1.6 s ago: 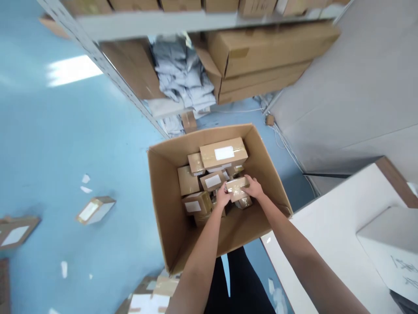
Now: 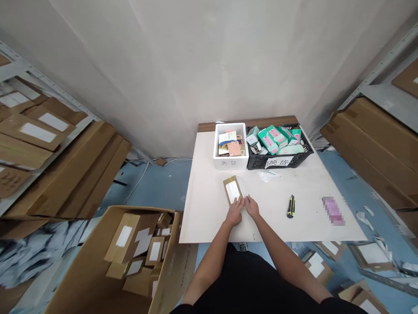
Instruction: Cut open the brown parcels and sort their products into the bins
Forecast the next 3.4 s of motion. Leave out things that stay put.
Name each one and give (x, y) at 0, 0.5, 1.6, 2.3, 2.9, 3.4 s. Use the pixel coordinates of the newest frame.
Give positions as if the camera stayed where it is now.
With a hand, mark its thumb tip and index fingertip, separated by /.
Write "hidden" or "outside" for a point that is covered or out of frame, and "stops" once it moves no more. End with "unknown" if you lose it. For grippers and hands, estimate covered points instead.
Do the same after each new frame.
small brown parcel with white label: (233, 191) (244, 192) (249, 195) (252, 196) stops
black and yellow utility knife: (291, 206) (291, 206) (288, 203) (252, 187) (252, 191) (265, 214)
left hand: (240, 216)/(244, 199) (242, 198)/(243, 184) (247, 202)/(243, 185) (252, 205)/(247, 186) stops
right hand: (247, 199)/(244, 198) (252, 199)/(252, 196) (288, 207)/(291, 204) (254, 191)/(252, 184) (253, 202)/(252, 190) (269, 223)/(264, 212)

